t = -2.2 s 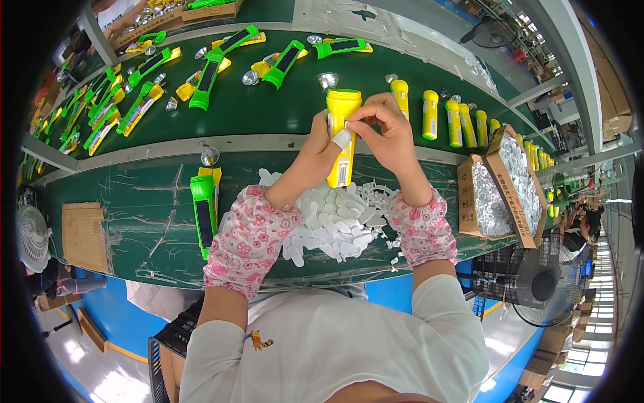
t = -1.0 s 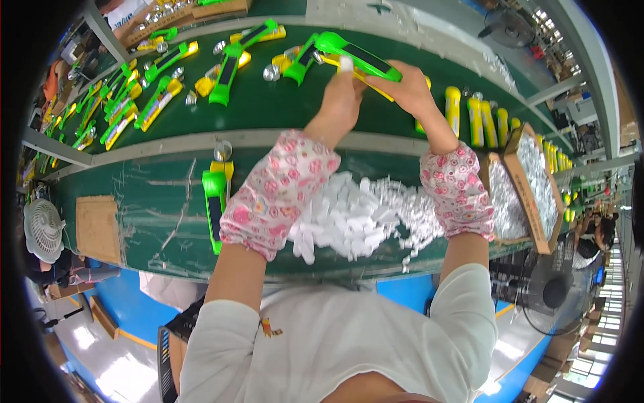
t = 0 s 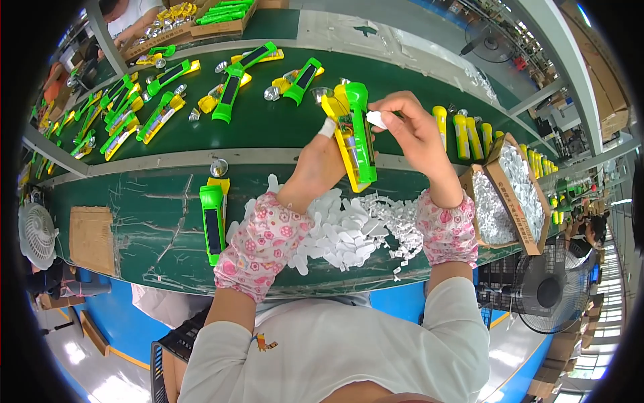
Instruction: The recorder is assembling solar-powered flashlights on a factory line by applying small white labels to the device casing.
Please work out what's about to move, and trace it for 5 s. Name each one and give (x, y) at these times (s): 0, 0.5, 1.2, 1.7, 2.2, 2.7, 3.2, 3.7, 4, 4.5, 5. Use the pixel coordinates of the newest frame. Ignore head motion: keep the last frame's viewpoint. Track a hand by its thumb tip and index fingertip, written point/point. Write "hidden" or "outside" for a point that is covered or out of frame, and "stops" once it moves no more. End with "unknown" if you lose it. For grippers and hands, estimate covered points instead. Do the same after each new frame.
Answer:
yellow and green solar flashlight: (354, 136) (367, 152) (334, 135) (325, 136) (300, 129) (308, 132) (345, 142) (338, 147) (308, 135) (285, 114) (309, 111)
yellow and green solar flashlight: (301, 81) (301, 81) (301, 81) (301, 81) (301, 81) (301, 81) (301, 81) (301, 81) (301, 81) (321, 82) (349, 78)
small white oval piece: (376, 119) (370, 146) hidden hidden hidden hidden hidden hidden hidden hidden hidden
left hand: (326, 114)/(357, 113) (354, 135)/(369, 122) (322, 121)/(328, 117) (314, 121)/(331, 116) (292, 107)/(304, 114) (291, 113)/(310, 115) (336, 126)/(345, 120) (342, 142)/(337, 126) (313, 125)/(311, 114) (283, 101)/(286, 99) (311, 99)/(286, 90)
right hand: (385, 119)/(379, 115) (366, 150)/(373, 127) (366, 150)/(360, 133) (342, 163)/(342, 132) (356, 175)/(351, 150) (357, 207)/(353, 201) (362, 141)/(360, 136) (347, 135)/(351, 128) (315, 120)/(331, 104) (339, 78)/(325, 69) (359, 106)/(362, 77)

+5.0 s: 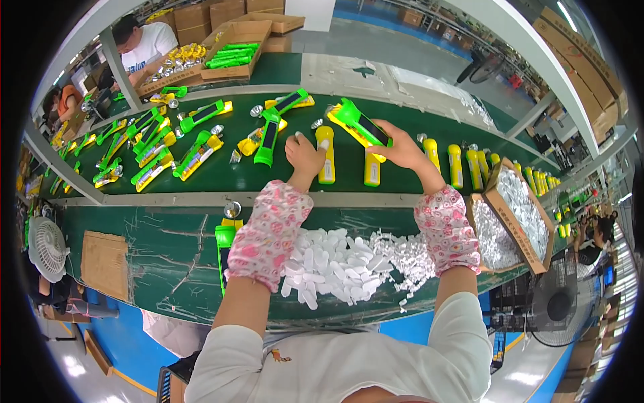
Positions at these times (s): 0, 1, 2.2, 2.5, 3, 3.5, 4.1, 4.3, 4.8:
yellow and green solar flashlight: (325, 154) hidden (367, 156) stops
yellow and green solar flashlight: (360, 125) (331, 165) (358, 179) (336, 176) (329, 178) (336, 170) (348, 172) (344, 168) (343, 166)
small white oval piece: hidden (359, 222) (357, 171) (350, 169) (339, 165) (328, 162) (344, 159) (340, 155) (338, 156)
left hand: (326, 143)/(304, 134) (317, 150)/(334, 145) (345, 166)/(360, 158) (319, 155)/(331, 154) (325, 165)/(331, 155) (336, 162)/(333, 148) (349, 175)/(321, 153) (346, 172)/(320, 152) (343, 174)/(320, 155)
right hand: (369, 150)/(371, 122) (368, 224)/(371, 217) (361, 180)/(378, 145) (360, 188)/(361, 166) (350, 189)/(348, 168) (350, 195)/(354, 160) (356, 195)/(362, 161) (352, 194)/(359, 158) (350, 195)/(358, 159)

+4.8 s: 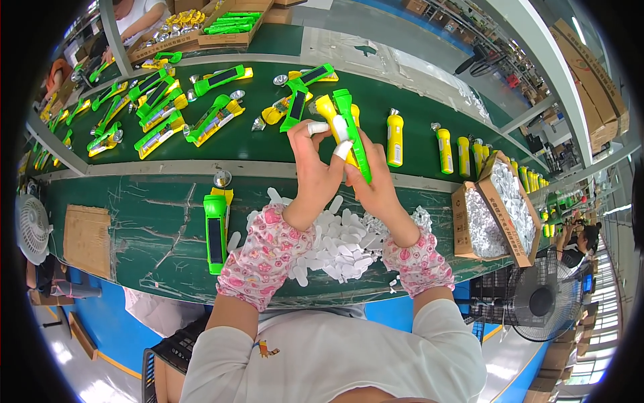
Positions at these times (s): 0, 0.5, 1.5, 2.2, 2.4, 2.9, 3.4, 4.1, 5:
yellow and green solar flashlight: (314, 75) (314, 75) (314, 75) (327, 81) (350, 90) (319, 148) (339, 157) (365, 173) (327, 159)
small white oval piece: hidden hidden hidden hidden hidden hidden (379, 181) (359, 162) hidden
left hand: (344, 146)/(324, 124) (332, 141)/(316, 123) (337, 139)/(323, 124) (331, 155)/(339, 154) (324, 133)/(345, 139) (305, 129)/(329, 133) (324, 135)/(351, 142) (342, 147)/(365, 146) (318, 148)/(326, 143)
right hand: (349, 167)/(358, 133) (355, 168)/(373, 132) outside (350, 89)/(346, 77) (363, 110)/(369, 96) (353, 199)/(346, 185) (379, 188)/(378, 182) (360, 159)/(364, 148) (353, 180)/(350, 157)

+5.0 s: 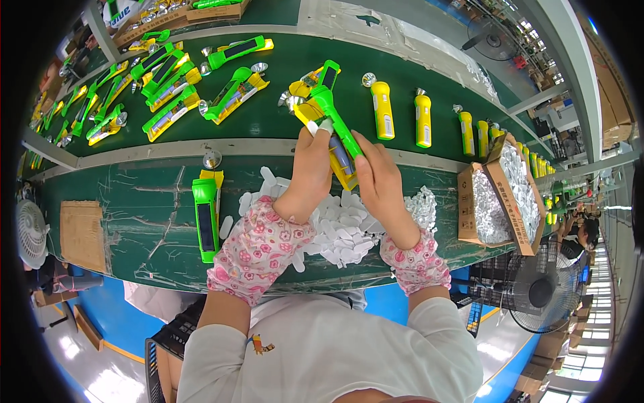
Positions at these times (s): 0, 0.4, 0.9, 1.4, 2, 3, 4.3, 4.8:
yellow and green solar flashlight: (331, 135) (336, 137) (293, 119) (332, 130) (351, 140) (310, 99) (326, 92) (326, 92)
yellow and green solar flashlight: (324, 79) (324, 79) (324, 79) (324, 79) (324, 79) (364, 68) (363, 136) (365, 147)
left hand: (323, 124)/(331, 119) (324, 114)/(334, 121) (284, 103)/(300, 110) (318, 117)/(331, 115) (353, 141)/(350, 121) (317, 94)/(302, 89) (332, 117)/(360, 109) (354, 137)/(365, 118)
right hand: (359, 159)/(357, 134) (340, 174)/(339, 140) (374, 192)/(372, 181) (376, 174)/(381, 167) (358, 132)/(369, 122) (375, 95)/(381, 71) (373, 138)/(368, 132) (361, 152)/(377, 119)

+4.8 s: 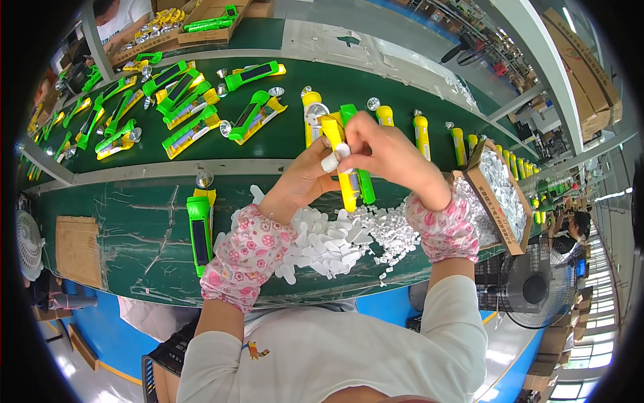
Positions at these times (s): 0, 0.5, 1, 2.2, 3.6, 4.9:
yellow and green solar flashlight: (348, 161) (318, 147) (305, 145) (296, 148) (331, 152) (357, 122)
yellow and green solar flashlight: (256, 116) (256, 116) (256, 116) (256, 116) (256, 116) (315, 147)
left hand: (339, 153)/(349, 136) (304, 136)/(310, 128) (294, 130)/(307, 124) (288, 127)/(300, 130) (332, 136)/(332, 132) (317, 134)/(318, 139)
right hand: (346, 167)/(358, 136) (346, 162)/(342, 146) (330, 171)/(330, 143) (355, 190)/(352, 167) (326, 169)/(333, 138) (339, 224)/(336, 218)

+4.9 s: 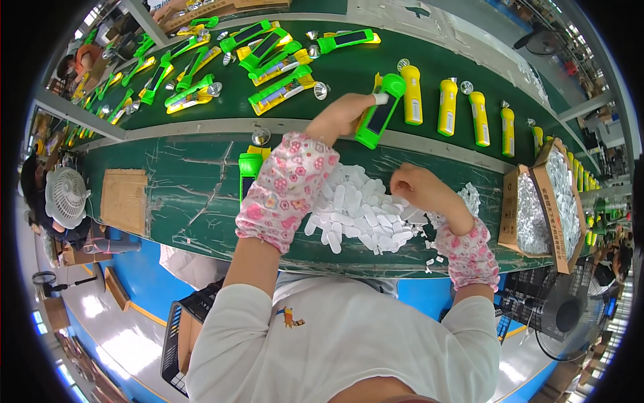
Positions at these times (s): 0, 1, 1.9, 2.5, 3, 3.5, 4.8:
yellow and green solar flashlight: (379, 111) (395, 111) (410, 119) (384, 108) (372, 105) (372, 104) (400, 120)
left hand: (383, 99)/(384, 105) (385, 93)/(406, 99) (396, 101)/(408, 96) (367, 89)/(379, 89) (367, 91)/(374, 91) (359, 79)/(371, 79) (402, 113)/(402, 99)
right hand: (396, 196)/(394, 189) (409, 180)/(406, 176) (407, 103)/(413, 90) (404, 127)/(408, 107) (387, 127)/(393, 100) (388, 133)/(387, 103) (411, 116)/(414, 108)

